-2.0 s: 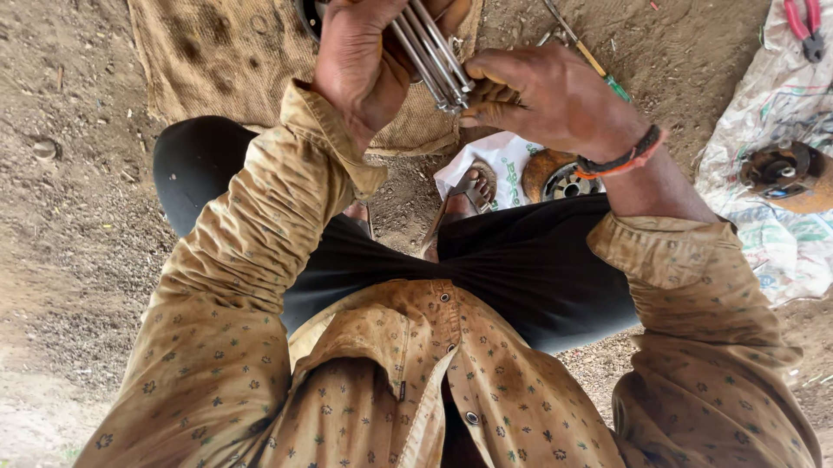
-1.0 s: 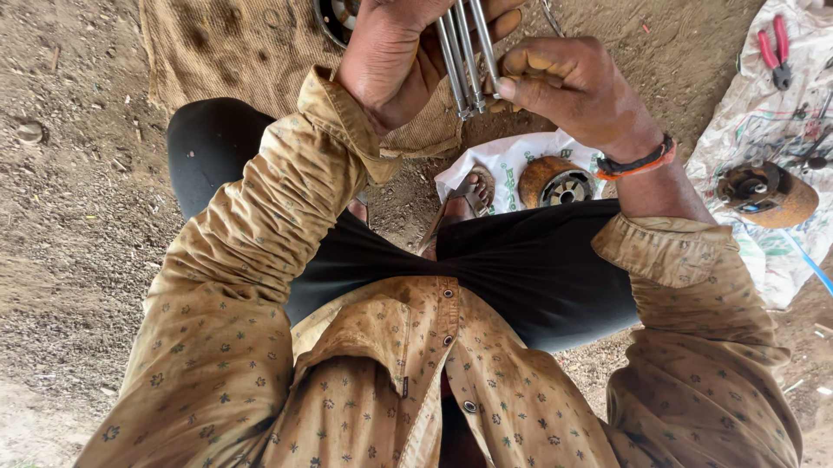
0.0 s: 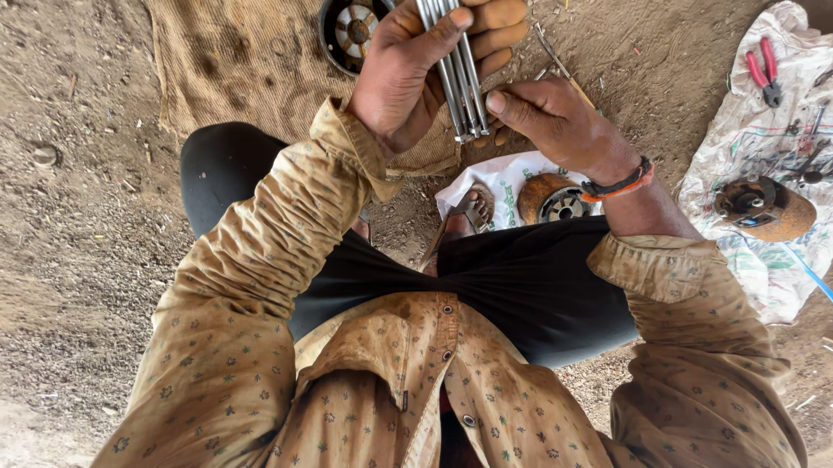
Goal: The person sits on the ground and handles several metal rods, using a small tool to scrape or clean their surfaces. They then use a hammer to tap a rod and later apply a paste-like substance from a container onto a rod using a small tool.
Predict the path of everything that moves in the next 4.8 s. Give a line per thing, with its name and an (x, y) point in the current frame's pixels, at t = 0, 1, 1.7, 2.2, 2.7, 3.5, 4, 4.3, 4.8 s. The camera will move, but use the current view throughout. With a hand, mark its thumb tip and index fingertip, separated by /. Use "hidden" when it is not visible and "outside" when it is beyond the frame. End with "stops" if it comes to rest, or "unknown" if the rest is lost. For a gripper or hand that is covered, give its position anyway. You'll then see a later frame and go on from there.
bundle of long steel bolts: (454, 65) (382, 213) hidden hidden outside outside outside outside outside
left hand: (453, 19)/(478, 1) (390, 174)/(391, 186) unknown
right hand: (495, 108)/(516, 137) (444, 206)/(442, 229) unknown

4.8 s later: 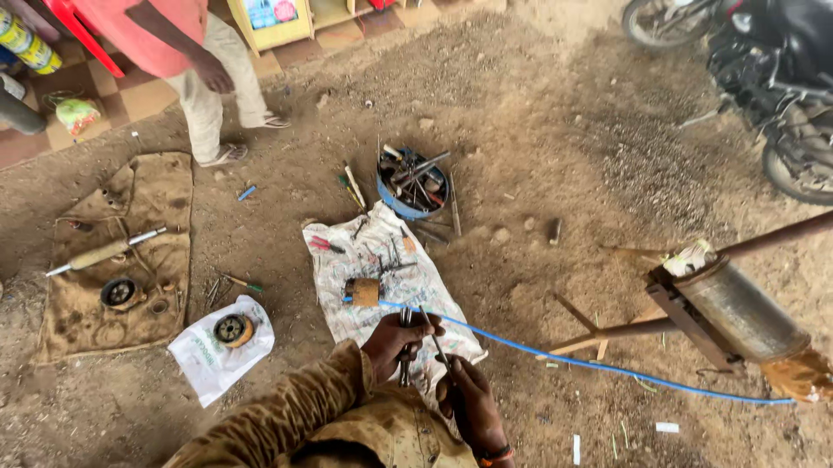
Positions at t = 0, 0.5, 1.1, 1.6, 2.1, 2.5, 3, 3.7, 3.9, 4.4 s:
bundle of long steel bolts: (405, 347) (356, 363) (377, 181) (489, 268) (582, 341) (647, 391) (655, 374) (773, 391) (772, 389) (762, 390)
long steel bolt: (435, 341) (446, 359) (461, 382) outside outside outside outside (794, 360) (798, 362) (791, 364)
left hand: (428, 329)/(434, 324) (377, 336)/(376, 344) (388, 168)/(402, 176) (596, 132)/(582, 125) (711, 276)/(696, 262) (666, 414)/(650, 409) (676, 381)/(665, 383) (763, 395)/(778, 357) (756, 393)/(782, 355) (748, 382)/(765, 356)
right hand: (458, 365)/(442, 366) (411, 364)/(401, 379) (473, 402)/(458, 413) outside outside outside outside (814, 377)/(816, 378) (814, 379)/(819, 379) (807, 385)/(813, 382)

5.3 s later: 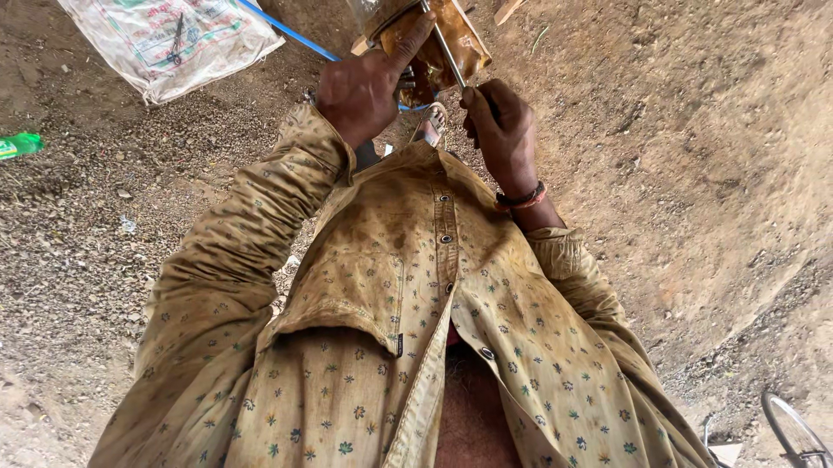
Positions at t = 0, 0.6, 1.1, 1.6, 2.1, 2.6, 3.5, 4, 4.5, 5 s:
bundle of long steel bolts: (404, 81) (386, 78) (374, 109) (384, 112) (396, 122) (390, 132) (374, 126) (273, 109) (372, 152) (370, 157)
long steel bolt: (445, 48) (451, 48) (417, 77) (424, 79) (433, 82) (425, 89) (394, 74) hidden hidden hidden
long steel bolt: hidden hidden hidden hidden hidden hidden hidden (453, 134) (401, 123) (395, 123)
left hand: (388, 65)/(416, 30) (396, 66)/(390, 43) (407, 65)/(415, 79) (414, 66)/(417, 86) (421, 72)/(433, 87) (410, 81)/(429, 89) (367, 77)/(385, 62) (229, 59)/(240, 35) (396, 130)/(408, 127) (389, 127)/(398, 133)
right hand: (471, 90)/(468, 108) (475, 93)/(475, 106) (481, 107)/(440, 124) (467, 139)/(457, 128) (492, 128)/(481, 128) (495, 127)/(465, 143) (438, 168)/(433, 155) (506, 168)/(499, 160) (479, 163)/(465, 159) (477, 148)/(452, 165)

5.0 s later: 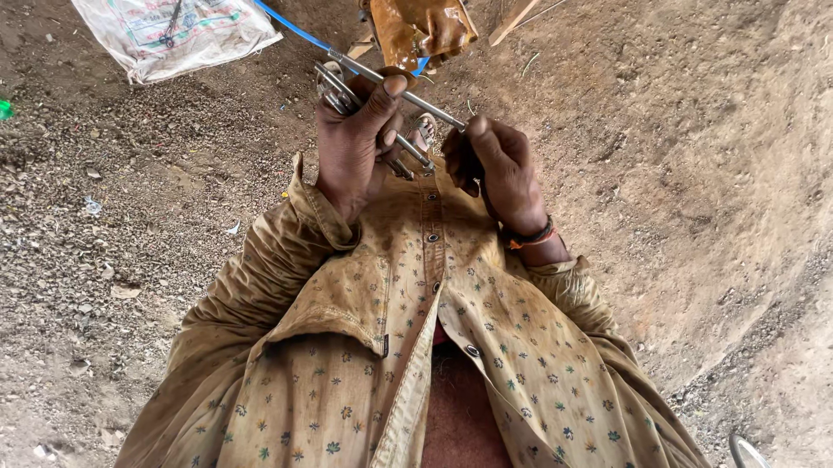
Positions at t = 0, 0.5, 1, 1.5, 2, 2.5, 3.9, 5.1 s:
long steel bolt: (397, 90) (394, 87) (394, 89) (396, 86) (393, 88) (386, 82) (391, 65) (394, 67)
left hand: (392, 89)/(400, 100) (384, 85)/(397, 92) (381, 79)/(384, 100) (387, 78)/(396, 96) (385, 81)/(390, 93) (370, 70)/(376, 97) (376, 59)/(386, 73) (376, 56)/(386, 73)
right hand: (475, 124)/(449, 143) (461, 131)/(460, 120) (454, 125)/(465, 118) (460, 127)/(471, 115) (468, 122)/(451, 142) (466, 130)/(477, 117) (447, 141)/(447, 116) (463, 132)/(450, 128)

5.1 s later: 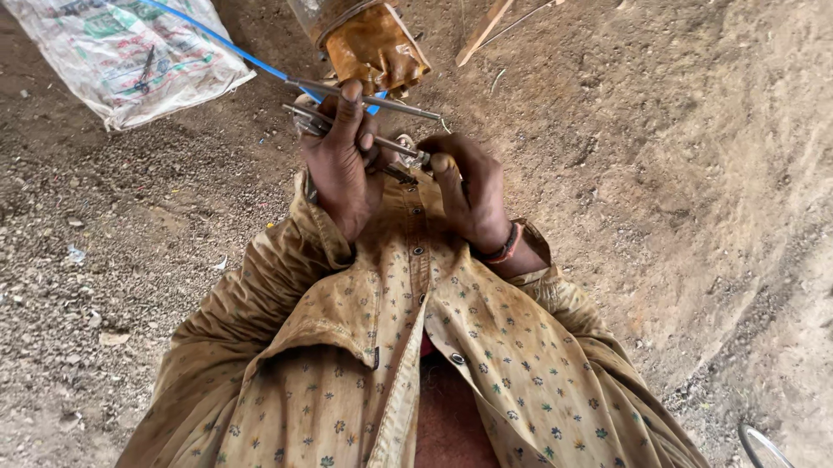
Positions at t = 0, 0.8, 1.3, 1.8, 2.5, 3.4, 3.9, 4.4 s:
bundle of long steel bolts: (354, 139) (357, 136) (352, 138) (346, 145) (366, 138) outside outside outside
long steel bolt: (368, 99) (377, 100) (371, 100) (363, 111) (389, 105) (663, 35) outside (691, 13)
left hand: (351, 90)/(361, 105) (363, 89)/(372, 106) (356, 93)/(362, 118) (352, 104)/(358, 124) (380, 97)/(388, 123) outside unknown
right hand: (439, 153)/(426, 150) (422, 160)/(429, 156) (418, 165)/(426, 159) (414, 163)/(412, 152) (457, 147)/(465, 128) (657, 76)/(635, 78) outside outside

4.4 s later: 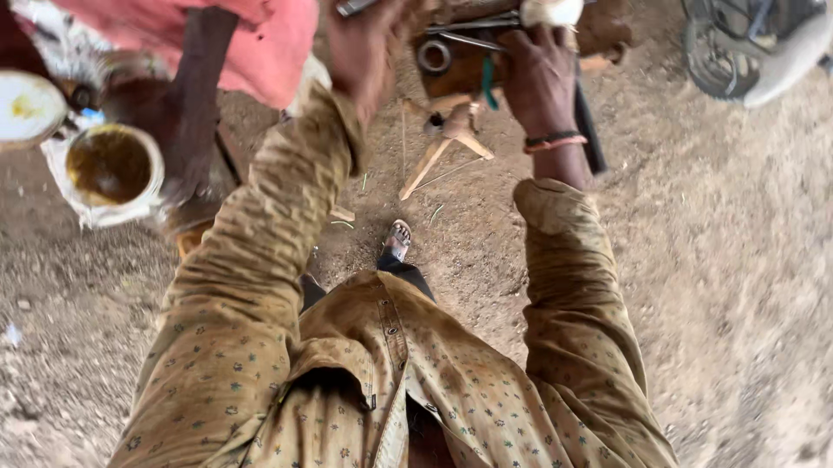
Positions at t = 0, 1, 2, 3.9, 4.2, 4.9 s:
long steel bolt: (404, 225) (136, 310) outside outside (14, 108) outside
right hand: (500, 53)/(502, 48) (191, 308)/(177, 292) outside unknown

